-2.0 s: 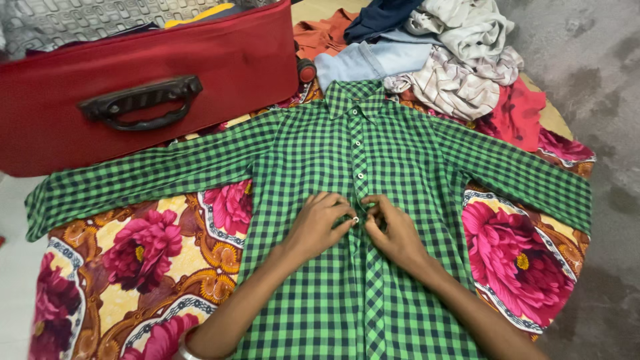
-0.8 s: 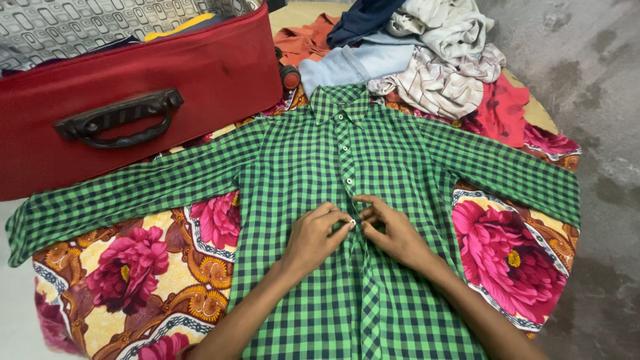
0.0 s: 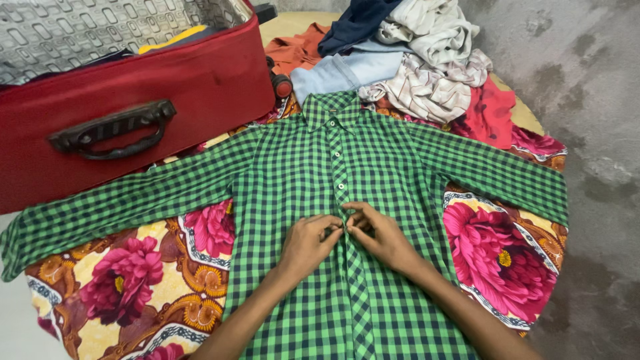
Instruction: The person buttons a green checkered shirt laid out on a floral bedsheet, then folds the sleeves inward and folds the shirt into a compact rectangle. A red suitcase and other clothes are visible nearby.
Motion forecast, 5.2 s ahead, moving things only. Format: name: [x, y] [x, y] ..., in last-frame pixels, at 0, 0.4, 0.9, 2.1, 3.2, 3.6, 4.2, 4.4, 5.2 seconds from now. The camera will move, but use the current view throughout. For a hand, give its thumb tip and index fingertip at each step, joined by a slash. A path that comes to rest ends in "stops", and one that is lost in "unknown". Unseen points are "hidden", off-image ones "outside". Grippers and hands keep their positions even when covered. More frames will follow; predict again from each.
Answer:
left hand: [341, 232]/[341, 224] [339, 226]/[335, 215] [338, 229]/[335, 209] [337, 230]/[336, 206] [336, 241]/[332, 218] [322, 282]/[313, 243] [324, 280]/[318, 263] [318, 281]/[313, 269] [344, 283]/[341, 274]
right hand: [349, 230]/[344, 204] [349, 231]/[345, 202] [347, 233]/[345, 201] [348, 232]/[347, 224] [344, 225]/[344, 203] [331, 284]/[336, 237] [336, 281]/[366, 269] [348, 275]/[365, 271] [352, 276]/[366, 269]

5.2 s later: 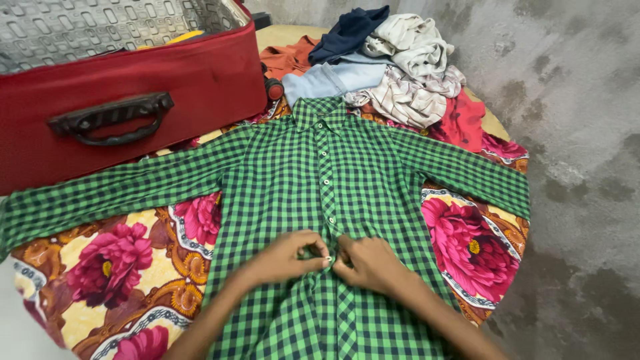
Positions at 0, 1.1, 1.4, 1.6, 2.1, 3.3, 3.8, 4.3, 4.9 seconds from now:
left hand: [327, 266]/[324, 259] [336, 267]/[332, 258] [336, 268]/[331, 259] [336, 266]/[332, 259] [336, 265]/[333, 257] [329, 261]/[342, 256] [338, 260]/[335, 264] [341, 278]/[332, 265] [320, 205]/[308, 217]
right hand: [335, 261]/[348, 255] [355, 250]/[352, 251] [352, 250]/[353, 252] [351, 250]/[352, 252] [352, 255]/[346, 252] [350, 259]/[330, 231] [355, 262]/[333, 240] [346, 255]/[329, 238] [378, 184]/[378, 182]

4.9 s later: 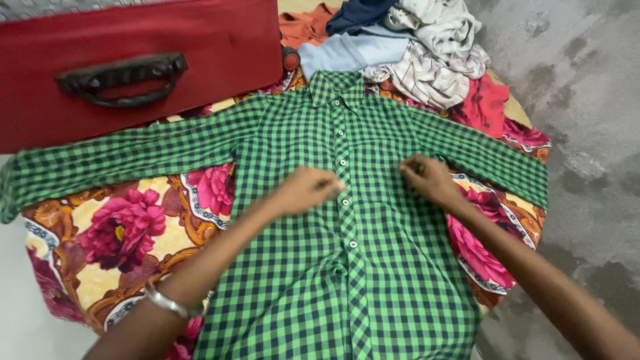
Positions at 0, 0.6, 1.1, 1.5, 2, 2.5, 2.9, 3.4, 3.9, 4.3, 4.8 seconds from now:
green checkered shirt: [344, 202] [352, 218] [351, 210] [354, 178] [347, 189] [349, 174] [358, 191] [354, 183] [353, 194] [355, 199] [359, 199]
left hand: [342, 188]/[329, 200] [302, 98]/[301, 91] [304, 94]/[297, 88] [309, 66]/[302, 59] [322, 104]/[307, 87] [305, 158]/[292, 137] [257, 239]/[238, 219] [241, 303]/[235, 293] [212, 356]/[208, 288] [289, 358]/[287, 333] outside
right hand: [401, 169]/[401, 167] [377, 111]/[387, 104] [382, 85]/[389, 84] [374, 84]/[396, 56] [364, 106]/[369, 93] [351, 192]/[355, 161] [410, 246]/[421, 216] [452, 346]/[466, 291] outside/[494, 358] [438, 351]/[435, 329] [381, 303]/[358, 283]

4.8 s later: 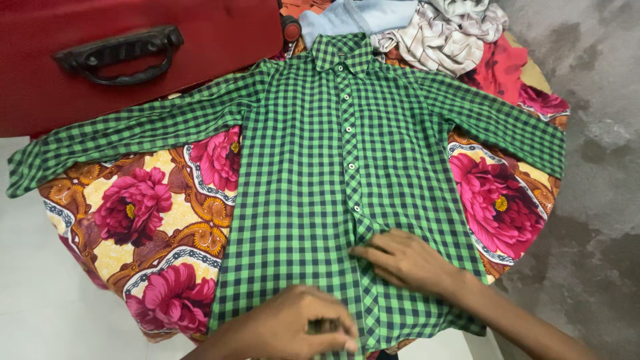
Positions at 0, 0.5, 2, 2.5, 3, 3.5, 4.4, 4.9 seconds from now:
left hand: [346, 347]/[346, 339] [351, 267]/[356, 254] [360, 264]/[360, 256] [362, 261]/[365, 241] [358, 256]/[361, 251] [362, 259]/[362, 258] [364, 264]/[361, 265] [360, 264]/[361, 263]
right hand: [376, 270]/[352, 250] [370, 262]/[362, 249] [379, 265]/[381, 254] [379, 266]/[377, 250] [379, 259]/[373, 236] [376, 266]/[367, 236] stops

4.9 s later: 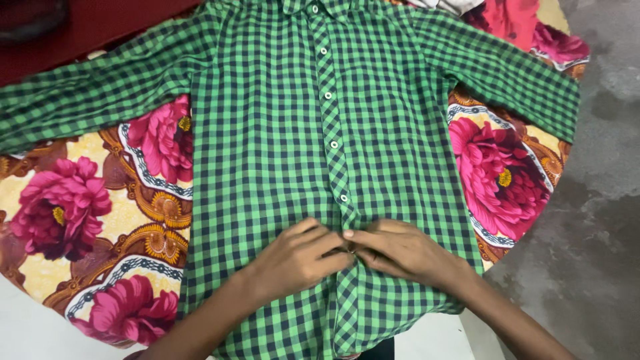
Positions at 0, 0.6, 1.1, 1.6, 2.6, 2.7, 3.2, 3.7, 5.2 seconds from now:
green checkered shirt: [332, 145] [339, 151] [338, 166] [330, 170] [339, 148] [340, 150] [328, 141] [319, 92] [311, 96]
left hand: [344, 263]/[346, 261] outside/[345, 330] outside [243, 274]/[220, 236] outside outside outside outside outside
right hand: [360, 258]/[348, 232] [391, 348]/[390, 308] outside/[396, 335] [391, 280]/[391, 250] [198, 108]/[200, 91] [205, 107]/[200, 101] [192, 52]/[190, 47] [192, 90]/[177, 45] [150, 118]/[124, 76]

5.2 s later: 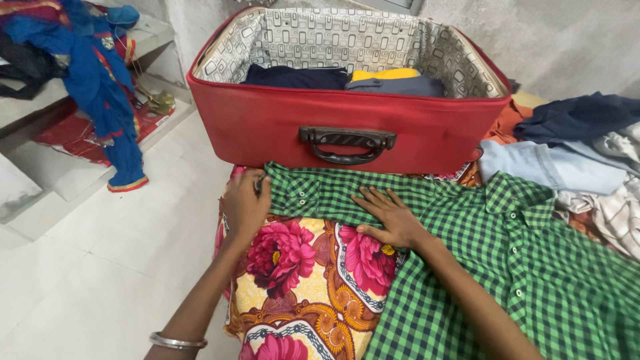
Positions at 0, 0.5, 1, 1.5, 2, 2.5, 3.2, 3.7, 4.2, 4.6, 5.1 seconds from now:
green checkered shirt: [516, 292] [515, 296] [514, 321] [500, 341] [501, 341] [503, 347] [501, 349] [491, 344] stops
left hand: [269, 181]/[262, 177] [285, 184]/[277, 178] [391, 215]/[393, 193] [392, 231]/[396, 204] [356, 207]/[355, 181] [369, 180]/[354, 186] [383, 171]/[379, 165] [400, 210]/[385, 181] [390, 194]/[369, 181] [359, 185]/[338, 190] [377, 179]/[365, 178]
right hand: [359, 233]/[354, 196] [352, 235]/[352, 198] [392, 177]/[389, 187] [458, 199]/[450, 199] [447, 228]/[469, 198] [422, 225]/[427, 201] [412, 224]/[411, 199] stops

